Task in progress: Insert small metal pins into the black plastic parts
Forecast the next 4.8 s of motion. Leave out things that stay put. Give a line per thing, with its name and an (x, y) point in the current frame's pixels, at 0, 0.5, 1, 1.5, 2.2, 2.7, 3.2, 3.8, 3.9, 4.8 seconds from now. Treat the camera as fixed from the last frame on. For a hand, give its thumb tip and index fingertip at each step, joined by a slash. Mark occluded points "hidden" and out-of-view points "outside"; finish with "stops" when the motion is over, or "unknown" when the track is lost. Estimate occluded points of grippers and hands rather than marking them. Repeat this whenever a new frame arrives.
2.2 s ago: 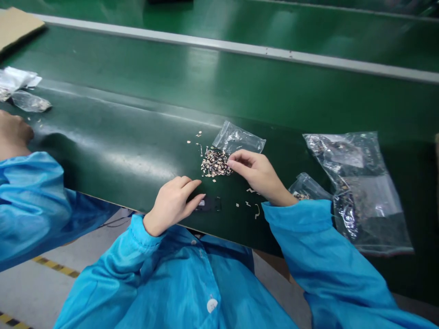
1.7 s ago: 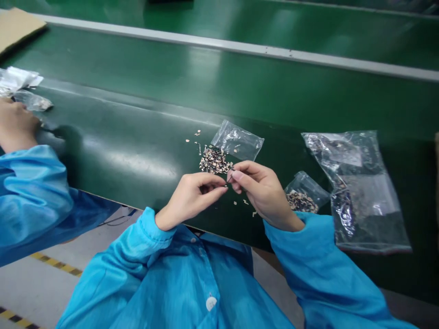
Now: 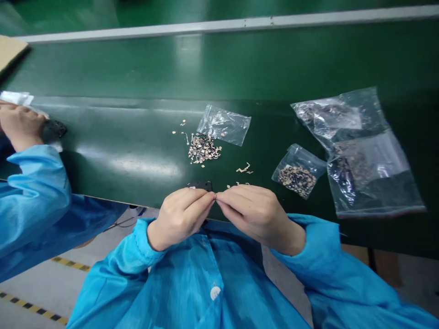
black plastic plate with holes: (200, 186) (200, 186) (200, 186) (200, 186) (200, 186) (200, 186) (200, 186) hidden hidden (204, 216)
small metal pin: (215, 196) (244, 199) hidden hidden (216, 197) (214, 200) (211, 195) (225, 199) (226, 199) hidden
left hand: (212, 202)/(216, 197) (240, 203)/(240, 201) (242, 187)/(233, 182) (230, 207)/(233, 201) (209, 200)/(214, 201) (211, 205)/(219, 207) (211, 198)/(212, 199) (223, 201)/(230, 200) (222, 202)/(230, 201) (205, 208)/(214, 196)
right hand: (220, 197)/(215, 203) (248, 201)/(241, 208) (259, 199)/(253, 205) (243, 198)/(236, 203) (224, 197)/(224, 200) (217, 201)/(214, 202) (271, 168)/(258, 168) (218, 203)/(218, 209) (218, 202)/(218, 211) (219, 216)/(216, 221)

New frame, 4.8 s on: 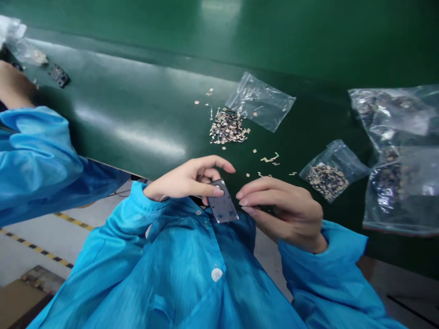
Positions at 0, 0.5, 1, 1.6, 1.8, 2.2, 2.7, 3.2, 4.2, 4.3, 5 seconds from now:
black plastic plate with holes: (222, 201) (210, 226) (209, 232) (210, 230) (211, 230) (207, 231) (219, 230) (224, 203) (228, 201) (230, 201) (234, 209)
left hand: (226, 192)/(236, 180) (232, 212)/(246, 219) (231, 215)/(242, 228) (232, 214)/(241, 224) (233, 211)/(242, 220) (234, 216)/(239, 228) (240, 207)/(249, 217) (232, 208)/(228, 213) (221, 191)/(224, 191) (221, 197)/(228, 197) (222, 202)/(234, 200)
right hand: (242, 204)/(240, 209) (226, 231)/(215, 236) (227, 236)/(215, 238) (224, 233)/(213, 234) stops

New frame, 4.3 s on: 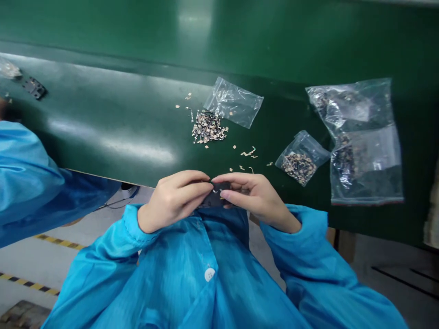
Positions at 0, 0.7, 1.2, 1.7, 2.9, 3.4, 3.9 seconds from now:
black plastic plate with holes: (215, 196) (219, 201) (220, 200) (214, 198) (207, 187) (195, 181) (112, 119)
left hand: (207, 193)/(213, 192) (207, 197)/(218, 193) (206, 208)/(216, 202) (206, 209)/(209, 205) (205, 195)/(201, 197) (186, 175)/(183, 179) (113, 128)/(105, 123)
right hand: (217, 194)/(208, 184) (222, 186)/(205, 181) (216, 186)/(202, 183) (211, 185)/(200, 185) (207, 193)/(209, 204) (206, 192)/(197, 189) (267, 187)/(256, 182)

